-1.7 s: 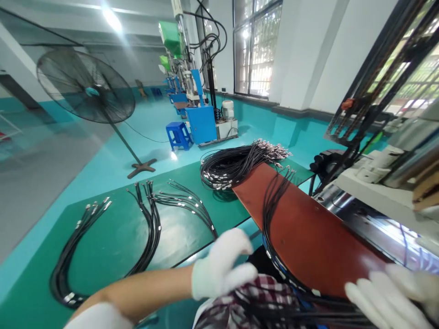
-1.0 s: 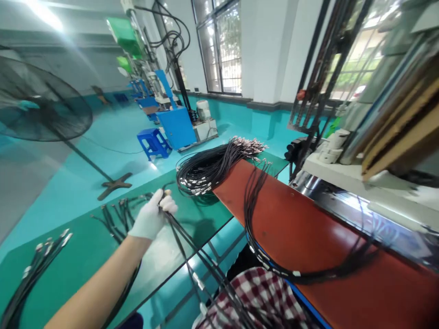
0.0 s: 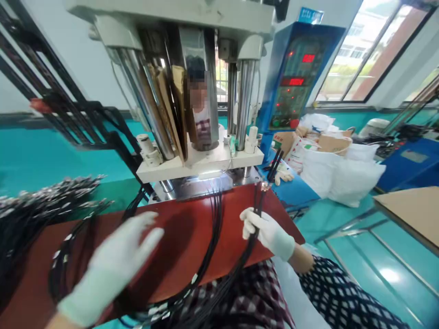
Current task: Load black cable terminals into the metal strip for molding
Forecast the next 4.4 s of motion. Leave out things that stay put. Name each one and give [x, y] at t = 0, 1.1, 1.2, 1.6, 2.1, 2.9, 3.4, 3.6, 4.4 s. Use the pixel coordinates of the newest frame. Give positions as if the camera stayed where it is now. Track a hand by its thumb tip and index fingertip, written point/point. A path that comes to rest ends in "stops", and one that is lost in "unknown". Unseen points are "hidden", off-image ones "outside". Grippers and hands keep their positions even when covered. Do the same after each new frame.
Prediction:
black cable bundle with metal terminals: [209, 311] [224, 298] [224, 298] [224, 296] [227, 305] [194, 307] [189, 311] [185, 312] [179, 304]
long metal strip: hidden hidden hidden hidden [207, 197] [202, 219] [201, 213] [195, 215] [197, 219]
left hand: [154, 232]/[149, 225] [234, 230]/[227, 244] [234, 230]/[227, 243] [219, 219]/[215, 230] [201, 201]/[196, 201] [208, 202]/[209, 219] [206, 204]/[201, 216] [201, 202]/[199, 215] [201, 207]/[200, 220]
right hand: [248, 210]/[243, 218] [234, 208]/[230, 203] [234, 207]/[230, 202] [238, 204]/[230, 206] [235, 213]/[228, 224] [203, 239]/[214, 247] [198, 241]/[204, 250] [202, 236]/[203, 239] [195, 241]/[204, 246]

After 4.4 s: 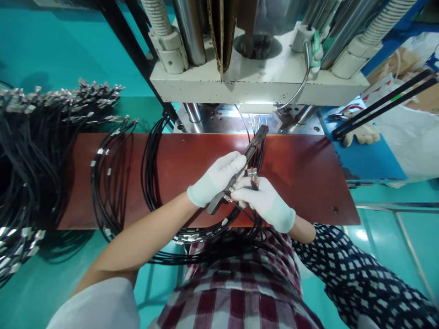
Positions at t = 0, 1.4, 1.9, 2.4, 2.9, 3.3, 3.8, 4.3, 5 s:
long metal strip: [238, 170] [236, 167] [241, 163] [235, 167] [240, 172] [243, 170] [244, 179] stops
left hand: [247, 156]/[241, 172] [244, 155]/[238, 174] [248, 161]/[235, 170] [244, 155]/[237, 172] [248, 160]/[242, 176] [252, 168]/[240, 176] [254, 172]/[248, 188] [257, 179]/[243, 186] [256, 176]/[246, 187]
right hand: [233, 195]/[243, 202] [238, 186]/[245, 192] [237, 185]/[241, 191] [250, 188]/[251, 187] [241, 183]/[249, 194] [242, 182]/[248, 194] [248, 188]/[246, 206] [249, 190]/[250, 199] [260, 181]/[260, 192]

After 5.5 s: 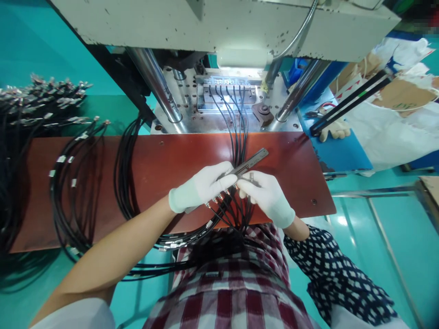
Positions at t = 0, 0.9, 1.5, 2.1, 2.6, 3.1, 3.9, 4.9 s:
black cable bundle with metal terminals: [206, 256] [211, 256] [209, 257] [207, 256] [205, 254] [206, 254] [202, 254] [219, 254]
left hand: [238, 178]/[225, 184] [239, 182]/[228, 187] [238, 180]/[225, 187] [237, 177]/[226, 186] [236, 176]/[225, 184] [236, 175]/[225, 184] [235, 173]/[225, 184] [247, 182]/[235, 188]
right hand: [239, 182]/[241, 188] [246, 177]/[248, 188] [251, 181]/[251, 186] [247, 183]/[249, 185] [241, 185]/[245, 191] [233, 191]/[236, 194] [222, 203]/[226, 201] [262, 169]/[252, 166]

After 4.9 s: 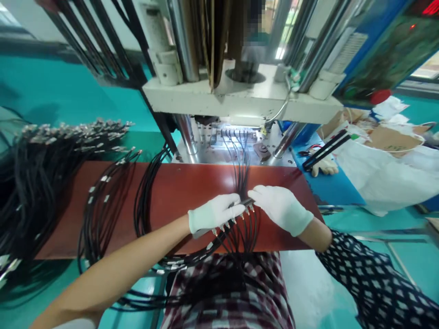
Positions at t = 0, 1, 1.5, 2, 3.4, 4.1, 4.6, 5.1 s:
black cable bundle with metal terminals: [216, 285] [240, 270] stops
black cable bundle with metal terminals: [182, 262] [225, 220] [227, 212] [227, 238] [203, 283] [194, 277] [192, 279] [191, 282]
long metal strip: [230, 210] [243, 192] stops
long metal strip: [235, 131] hidden hidden [236, 142] [226, 173] [227, 171] [230, 173] [234, 173]
white plastic molding runner: hidden hidden hidden hidden hidden hidden [237, 158] [244, 166]
left hand: [246, 208]/[236, 214] [242, 151]/[245, 155] [244, 150]/[245, 156] [249, 174]/[252, 187] [215, 208]/[224, 213] [213, 173]/[214, 171] [213, 176]/[212, 165] [213, 175]/[214, 165]
right hand: [260, 198]/[252, 194] [258, 141]/[255, 147] unknown

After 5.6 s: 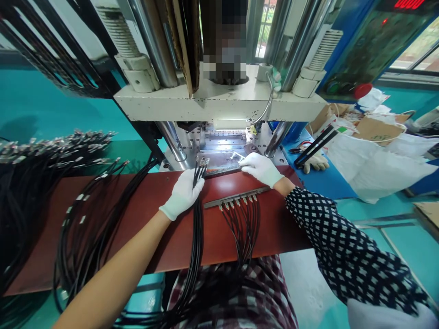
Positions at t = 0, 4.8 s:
right hand: [241, 167]/[239, 166] [285, 204]/[280, 200]

